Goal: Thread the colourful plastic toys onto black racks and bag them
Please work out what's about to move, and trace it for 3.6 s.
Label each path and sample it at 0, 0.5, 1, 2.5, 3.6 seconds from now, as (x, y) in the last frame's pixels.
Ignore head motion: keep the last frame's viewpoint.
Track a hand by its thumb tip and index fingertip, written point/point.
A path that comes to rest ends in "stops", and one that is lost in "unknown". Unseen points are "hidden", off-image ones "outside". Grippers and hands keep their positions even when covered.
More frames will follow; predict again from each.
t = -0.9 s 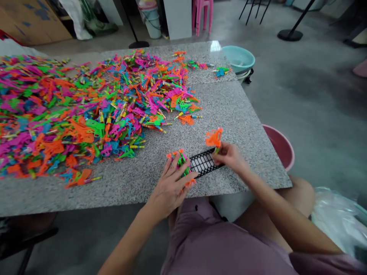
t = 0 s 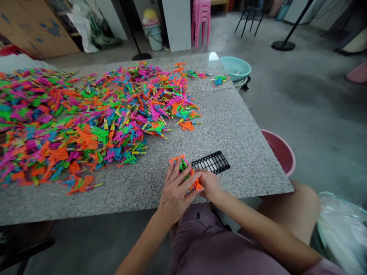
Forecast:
orange toy gun: (187, 125) (186, 126) (195, 161) (191, 171) (187, 172)
green and blue toy gun: hidden hidden (227, 134) (213, 170) (188, 163)
right hand: (195, 186)/(193, 185) (196, 126)/(193, 126) (189, 166)/(188, 165) (201, 180)/(201, 176) (192, 145)/(192, 144)

